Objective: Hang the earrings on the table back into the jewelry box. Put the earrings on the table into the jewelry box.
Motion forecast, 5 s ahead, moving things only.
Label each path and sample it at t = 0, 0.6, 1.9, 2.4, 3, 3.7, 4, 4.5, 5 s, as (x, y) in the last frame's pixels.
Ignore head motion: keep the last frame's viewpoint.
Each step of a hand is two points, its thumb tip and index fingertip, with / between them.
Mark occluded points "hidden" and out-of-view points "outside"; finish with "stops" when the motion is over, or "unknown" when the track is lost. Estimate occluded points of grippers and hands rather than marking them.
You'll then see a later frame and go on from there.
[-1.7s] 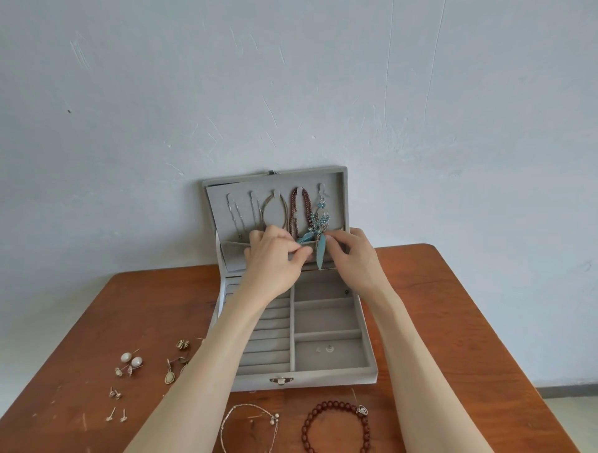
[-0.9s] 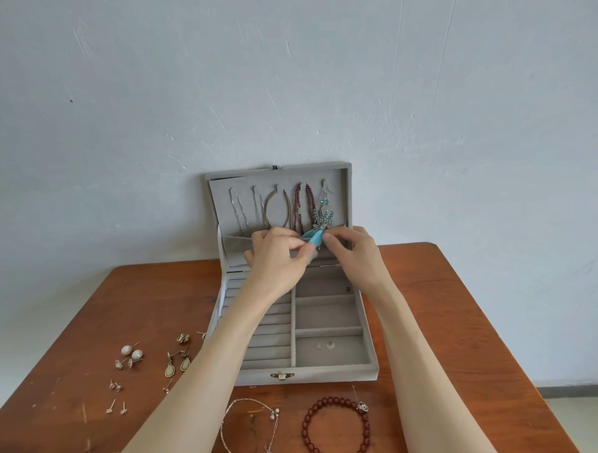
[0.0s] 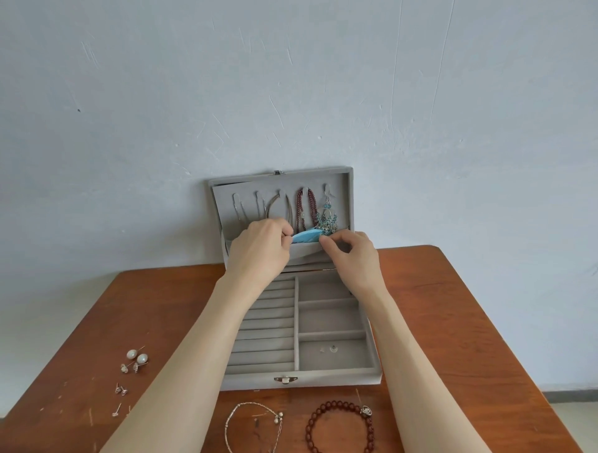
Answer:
pearl stud earring: (132, 354) (132, 354) (132, 354) (132, 354) (132, 354) (131, 354) (131, 354) (103, 337) (101, 341)
pearl stud earring: (142, 358) (142, 358) (142, 358) (142, 358) (142, 358) (142, 358) (133, 359) (130, 362) (114, 342)
left hand: (284, 232)/(291, 234) (298, 230)/(298, 231) (296, 244)/(301, 242) (282, 230)/(289, 234) (242, 276)/(254, 254) (130, 351)/(142, 336) (131, 349)/(139, 345) (103, 338)/(112, 331) (102, 340)/(110, 334)
right hand: (319, 236)/(320, 243) (318, 230)/(323, 243) (308, 228)/(311, 236) (329, 239)/(329, 228) (285, 281)/(282, 249) (137, 342)/(142, 337) (125, 353)/(134, 350) (124, 357)/(131, 348) (119, 334)/(129, 332)

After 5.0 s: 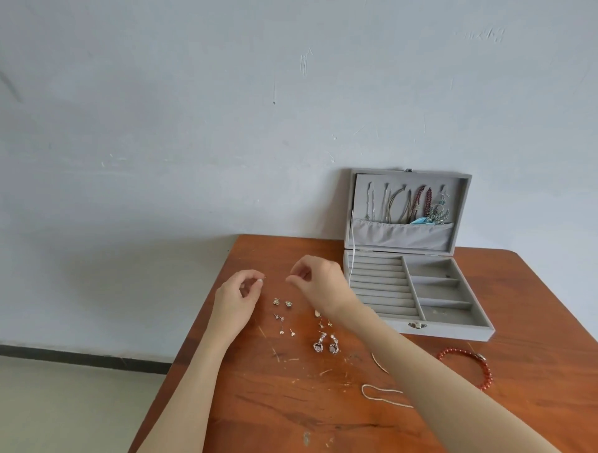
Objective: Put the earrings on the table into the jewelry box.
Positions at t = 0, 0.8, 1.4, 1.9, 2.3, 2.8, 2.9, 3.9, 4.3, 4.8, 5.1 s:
pearl stud earring: (261, 280) (363, 253) (361, 260) (361, 260) (361, 260) (360, 260) (360, 260) hidden hidden hidden hidden
pearl stud earring: (288, 279) (376, 255) (366, 261) stops
silver stud earring: (276, 302) (276, 302) (276, 302) (276, 302) (276, 302) (278, 303) (278, 302) (384, 259) stops
silver stud earring: (289, 304) (289, 304) (289, 304) (289, 304) (289, 304) (287, 304) (287, 304) (397, 258) (391, 263) stops
left hand: (260, 280)/(266, 277) (359, 254)/(363, 251) (357, 262)/(359, 261) (349, 261)/(353, 253) (278, 285)/(287, 278) (278, 302)/(282, 292) (278, 302)/(282, 296) (382, 252)/(387, 257) (376, 260)/(381, 267) (375, 255)/(372, 258) (386, 249)/(384, 244)
right hand: (287, 275)/(290, 275) (378, 256)/(375, 251) (372, 259)/(365, 257) (371, 251)/(370, 243) (335, 266)/(330, 261) (285, 295)/(286, 291) (287, 294)/(288, 292) (399, 256)/(397, 261) (395, 264)/(404, 267) (397, 262)/(392, 259) (399, 257)/(394, 256)

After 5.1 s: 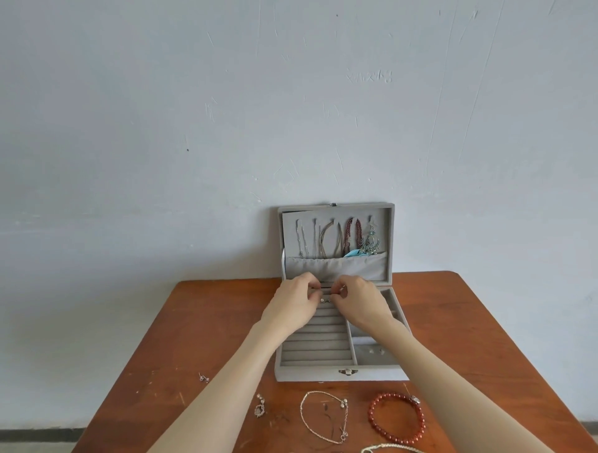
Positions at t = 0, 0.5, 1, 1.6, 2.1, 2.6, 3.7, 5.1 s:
gold stud earring: (251, 343) (251, 343) (248, 332) (290, 309) (298, 303) (297, 301) (297, 302) (300, 306)
gold stud earring: (257, 342) (257, 342) (270, 336) (317, 309) (324, 305) (312, 301) (304, 301) (306, 307)
left hand: (319, 287)/(319, 280) (252, 328)/(258, 320) (250, 327)/(253, 325) (292, 304)/(298, 294) (283, 326)/(299, 309) (285, 334)/(297, 317) (297, 301)/(297, 298) (299, 300)/(302, 291)
right hand: (335, 292)/(332, 291) (269, 321)/(269, 312) (272, 326)/(272, 319) (319, 296)/(316, 301) (323, 299)/(320, 305) (314, 296)/(311, 300) (308, 296)/(317, 303) (318, 299)/(307, 300)

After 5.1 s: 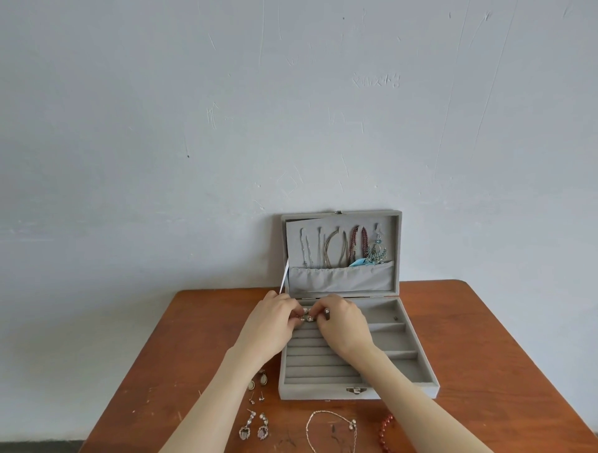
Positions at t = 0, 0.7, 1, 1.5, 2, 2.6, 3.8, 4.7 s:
gold oval drop earring: hidden hidden hidden (248, 383) (251, 382) (304, 358) (330, 326) (329, 324)
gold oval drop earring: hidden hidden hidden (261, 380) (261, 375) (329, 351) (337, 325) (337, 324)
left hand: (303, 311)/(306, 302) (295, 314)/(304, 305) (296, 316)/(307, 303) (234, 358)/(248, 342) (248, 365)/(254, 358) (304, 345)/(312, 344) (322, 311)/(332, 308) (319, 311)/(330, 309)
right hand: (322, 310)/(311, 310) (312, 311)/(311, 305) (315, 318)/(301, 306) (277, 349)/(270, 342) (260, 360)/(262, 356) (331, 339)/(330, 342) (340, 319)/(350, 317) (341, 317)/(331, 314)

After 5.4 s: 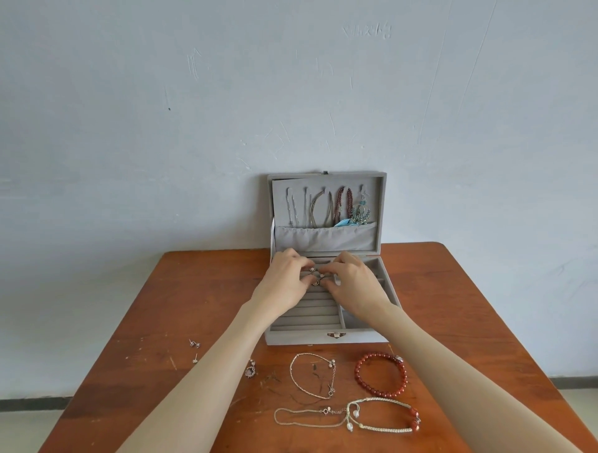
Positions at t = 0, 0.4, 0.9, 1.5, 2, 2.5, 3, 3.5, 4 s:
small dark stud earring: (192, 343) (192, 343) (192, 343) (186, 342) (203, 339) (285, 281) (291, 281) (287, 280) hidden
small dark stud earring: (197, 345) (197, 345) (197, 345) (193, 342) (252, 307) (304, 281) (300, 279) (294, 280) hidden
left hand: (315, 271)/(314, 258) (254, 305)/(261, 284) (177, 344)/(186, 328) (184, 339)/(186, 333) (202, 332)/(203, 335) (284, 278)/(283, 275) (290, 275)/(287, 271) (286, 277)/(287, 271) (246, 320)/(257, 316)
right hand: (323, 276)/(317, 265) (278, 302)/(274, 291) (206, 336)/(204, 329) (196, 330)/(197, 328) (254, 307)/(254, 310) (303, 277)/(304, 280) (295, 279)/(300, 285) (295, 277)/(297, 277) (274, 307)/(271, 309)

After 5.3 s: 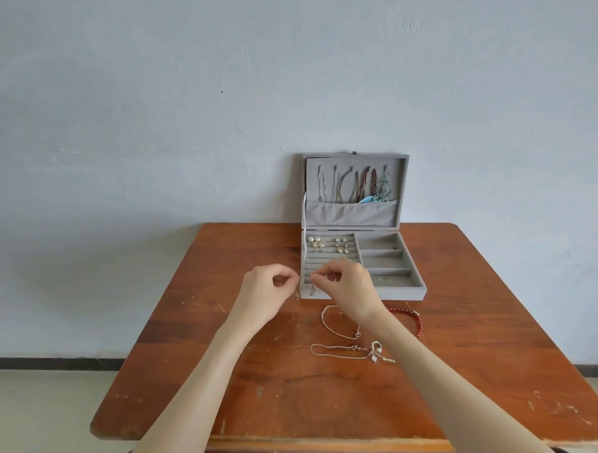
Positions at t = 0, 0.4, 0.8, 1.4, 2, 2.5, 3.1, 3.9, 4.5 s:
crystal dangle earring: (296, 293) (312, 272) (314, 264) (315, 265) (315, 262) (314, 263) (316, 262) (312, 262) (309, 261)
crystal dangle earring: (312, 290) (329, 276) (326, 264) stops
left hand: (295, 275)/(300, 276) (313, 251)/(315, 250) (313, 248)/(313, 250) (319, 250)/(315, 253) (315, 248)/(313, 255) (314, 249)/(315, 246) (313, 252)/(316, 250) (247, 283)/(256, 279) (241, 305)/(242, 301)
right hand: (311, 276)/(312, 280) (328, 263)/(328, 269) (322, 247)/(323, 255) (323, 249)/(322, 255) (324, 247)/(324, 250) (325, 252)/(322, 248) (324, 253)/(314, 248) (287, 275)/(281, 268) (249, 298)/(248, 298)

